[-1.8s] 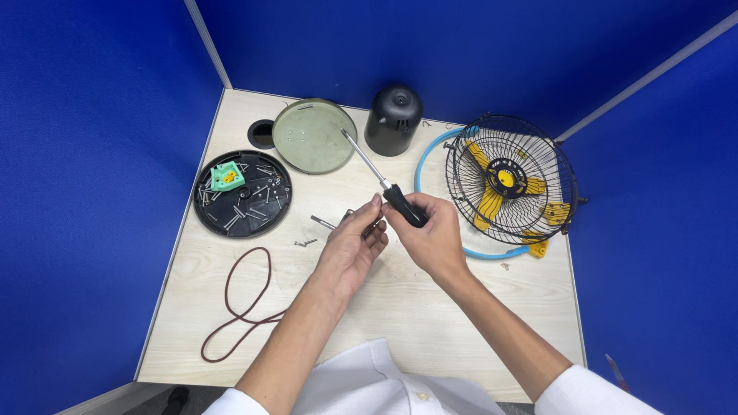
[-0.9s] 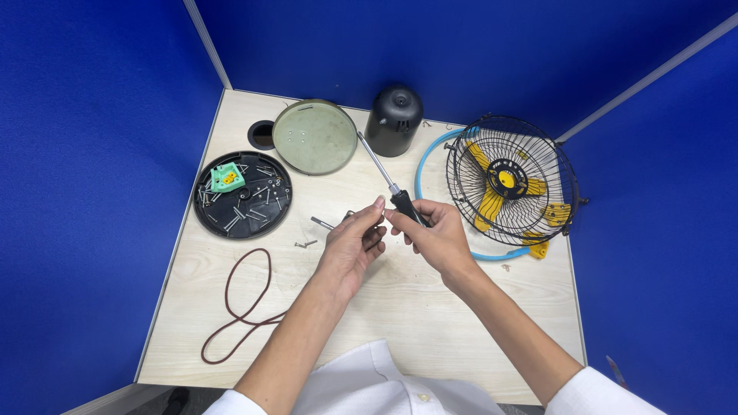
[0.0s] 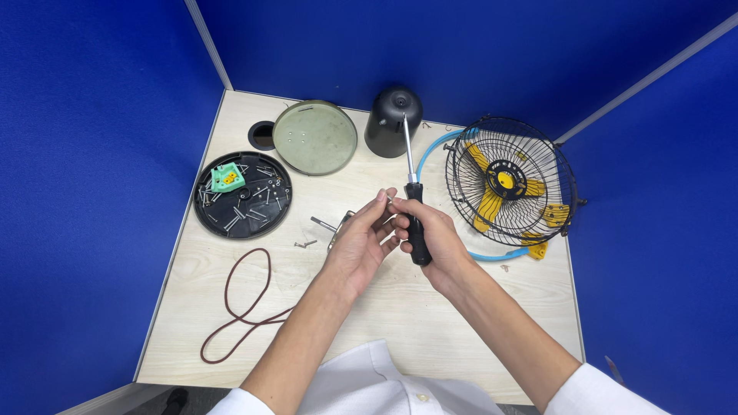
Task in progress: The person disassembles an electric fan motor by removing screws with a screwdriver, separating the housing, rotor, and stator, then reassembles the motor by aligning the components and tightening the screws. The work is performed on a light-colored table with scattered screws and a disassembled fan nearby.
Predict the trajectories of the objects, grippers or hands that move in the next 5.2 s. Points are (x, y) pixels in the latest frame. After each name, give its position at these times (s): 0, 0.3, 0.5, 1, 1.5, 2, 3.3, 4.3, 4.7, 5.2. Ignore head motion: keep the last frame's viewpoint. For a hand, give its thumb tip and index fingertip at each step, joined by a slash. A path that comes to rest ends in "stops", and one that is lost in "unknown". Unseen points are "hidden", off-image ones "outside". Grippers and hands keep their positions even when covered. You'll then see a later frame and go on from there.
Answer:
black-handled screwdriver: (414, 191) (411, 191) (407, 190) (406, 200) (400, 198) (400, 199) (398, 201) (407, 198) stops
long silver screw: (390, 203) (390, 202) (389, 202) (390, 217) (383, 216) (384, 217) (383, 218) (385, 209) stops
left hand: (382, 195)/(399, 194) (379, 198)/(395, 197) (379, 195)/(393, 209) (386, 210)/(391, 217) (378, 207)/(384, 207) (380, 210)/(381, 208) (381, 208)/(384, 216) (380, 200)/(388, 201) (380, 203)/(396, 199) (381, 200)/(391, 206)
right hand: (398, 201)/(392, 212) (399, 197)/(395, 212) (396, 198)/(394, 213) (394, 216)/(395, 233) (388, 215)/(390, 230) (388, 218)/(391, 230) (384, 219)/(391, 233) (391, 208)/(389, 231) (393, 207)/(391, 229) (391, 210)/(396, 231)

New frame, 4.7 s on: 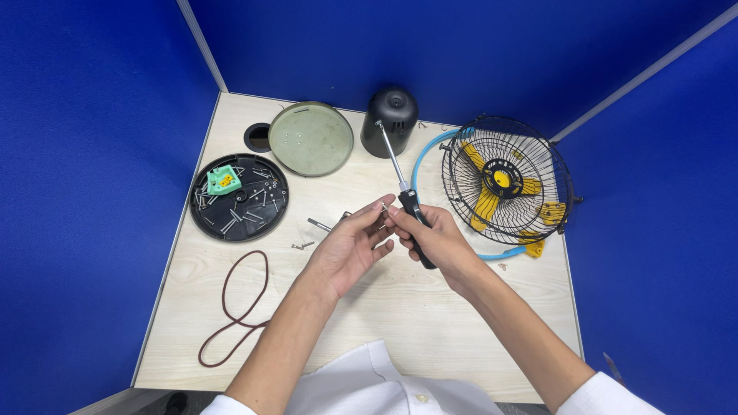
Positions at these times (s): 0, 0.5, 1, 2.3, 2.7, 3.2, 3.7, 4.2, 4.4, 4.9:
black-handled screwdriver: (407, 198) (407, 198) (412, 196) (415, 194) (421, 194) (420, 192) (417, 198) (414, 195) (407, 199) (416, 199)

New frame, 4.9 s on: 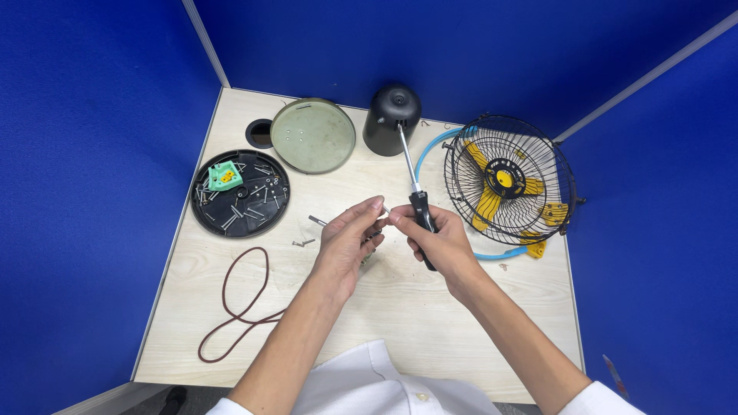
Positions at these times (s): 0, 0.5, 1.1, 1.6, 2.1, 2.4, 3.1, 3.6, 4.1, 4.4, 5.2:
black-handled screwdriver: (419, 198) (421, 199) (414, 206) (420, 203) (424, 209) (422, 211) (426, 227) (400, 224) (398, 226) (398, 228) (402, 223)
long silver screw: (386, 212) (391, 212) (387, 220) (394, 217) (397, 226) (404, 231) hidden hidden hidden hidden hidden
brass motor housing with rotor and shaft: (319, 221) (319, 221) (319, 221) (319, 221) (319, 221) (319, 221) (319, 221) (364, 217) (350, 218) (345, 229) (349, 242)
metal motor end cover: hidden hidden (365, 248) (365, 248) (365, 248) (365, 248) (365, 248) (379, 237) (370, 235) (368, 241) (372, 244)
left hand: (380, 204)/(384, 203) (382, 209)/(387, 206) (382, 211)/(385, 222) (387, 215)/(390, 219) (394, 219)/(392, 234) (396, 233)/(397, 233) (250, 193)/(243, 193) (388, 259)/(347, 210) (377, 253)/(340, 217) (374, 247)/(345, 223) (348, 213)/(369, 228)
right hand: (392, 218)/(391, 221) (400, 212)/(396, 222) (391, 231)/(395, 235) (400, 212)/(398, 233) (403, 231)/(406, 236) (406, 216)/(406, 245) (405, 239)/(415, 262) (378, 230)/(385, 250) (367, 234)/(376, 246) (367, 231)/(368, 246) (370, 235)/(382, 247)

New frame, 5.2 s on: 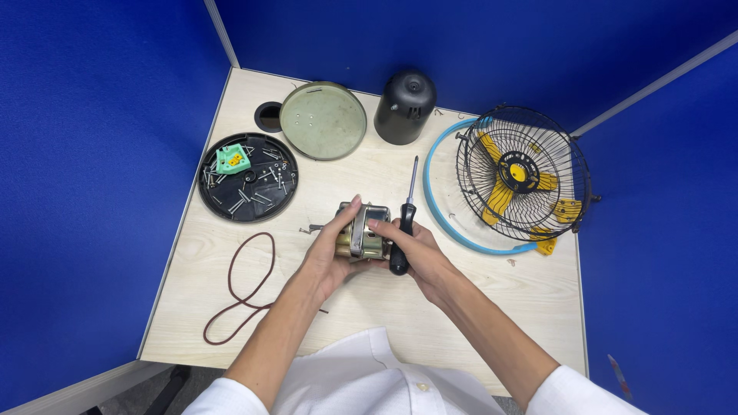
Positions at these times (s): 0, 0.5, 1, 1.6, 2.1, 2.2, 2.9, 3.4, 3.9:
black-handled screwdriver: (407, 213) (403, 208) (405, 205) (412, 208) (427, 206) (430, 202) (416, 218) (405, 214) (406, 217)
brass motor housing with rotor and shaft: (346, 232) (344, 230) (337, 232) (346, 234) (331, 236) (323, 237) (331, 233) (336, 217) (334, 213)
metal motor end cover: (375, 233) (373, 232) (373, 228) (379, 230) (390, 223) (392, 220) (390, 230) (382, 224) (383, 229)
left hand: (352, 201)/(374, 217) (356, 207)/(374, 215) (354, 206)/(369, 218) (363, 207)/(373, 216) (344, 208)/(354, 217) (336, 210)/(345, 219) (344, 214)/(352, 224) (346, 205)/(355, 216) (348, 206)/(356, 213)
right hand: (374, 224)/(386, 237) (369, 219)/(379, 234) (356, 230)/(382, 230) (364, 230)/(390, 233) (377, 221)/(400, 226) (382, 219)/(405, 223) (405, 216)/(383, 236) (397, 220)/(388, 233) (401, 223)/(397, 243)

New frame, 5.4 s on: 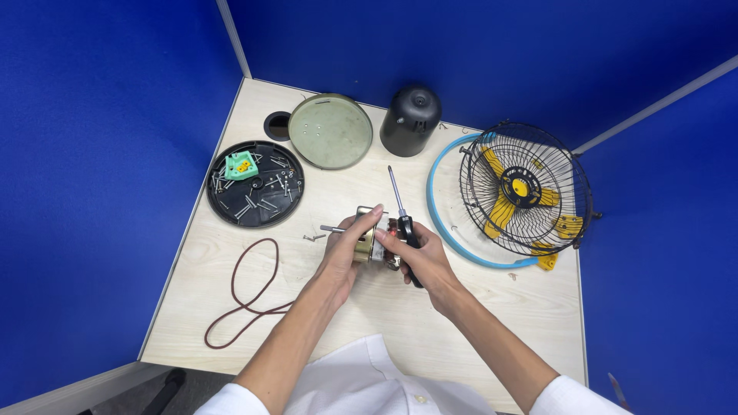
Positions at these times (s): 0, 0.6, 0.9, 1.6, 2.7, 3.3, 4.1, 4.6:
black-handled screwdriver: (405, 224) (405, 231) (410, 230) (403, 225) (427, 213) (405, 220) (401, 226) (407, 223)
brass motor housing with rotor and shaft: (364, 236) (366, 244) (365, 240) (346, 235) (348, 236) (331, 245) (333, 249) (332, 252)
stator with red copper windings: (383, 240) (387, 247) (390, 244) (377, 243) (407, 231) (393, 241) stops
left hand: (376, 210)/(381, 220) (387, 223)/(386, 227) (378, 219)/(376, 226) (317, 216)/(351, 220) (348, 212)/(360, 222) (325, 216)/(341, 227) (331, 221)/(342, 230) (330, 225)/(341, 234)
right hand: (377, 233)/(389, 242) (388, 239)/(390, 246) (392, 235)/(395, 246) (374, 240)/(385, 246) (410, 213)/(415, 233) (402, 216)/(396, 239) (394, 227)/(387, 252) (400, 223)/(391, 246)

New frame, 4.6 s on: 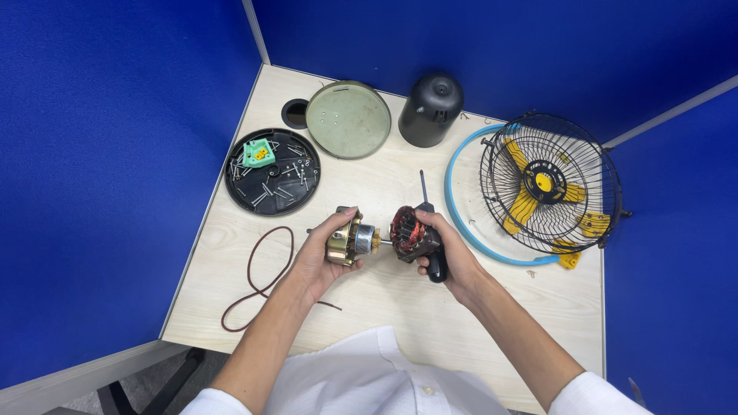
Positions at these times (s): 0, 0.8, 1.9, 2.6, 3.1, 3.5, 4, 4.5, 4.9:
black-handled screwdriver: (428, 213) (425, 218) (413, 192) (399, 189) (392, 176) (407, 176) (416, 173) (396, 211) (409, 206)
brass motor housing with rotor and shaft: (349, 237) (354, 237) (339, 232) (341, 227) (336, 215) (332, 214) (342, 219) (368, 226) (376, 224)
stator with red copper windings: (411, 234) (408, 236) (390, 201) (381, 204) (372, 197) (381, 193) (379, 181) stops
left hand: (350, 209)/(359, 220) (340, 202)/(371, 222) (317, 198)/(351, 213) (326, 200)/(352, 205) (323, 188)/(345, 195) (316, 187)/(339, 192) (329, 193)/(346, 197) (363, 199)/(378, 198) (368, 188)/(383, 205)
right hand: (420, 213)/(409, 236) (410, 215)/(402, 246) (388, 189)/(393, 204) (373, 205)/(385, 212) (376, 201)/(388, 195) (390, 191)/(395, 194) (387, 184)/(404, 182) (378, 221)/(382, 235) (387, 221)/(393, 230)

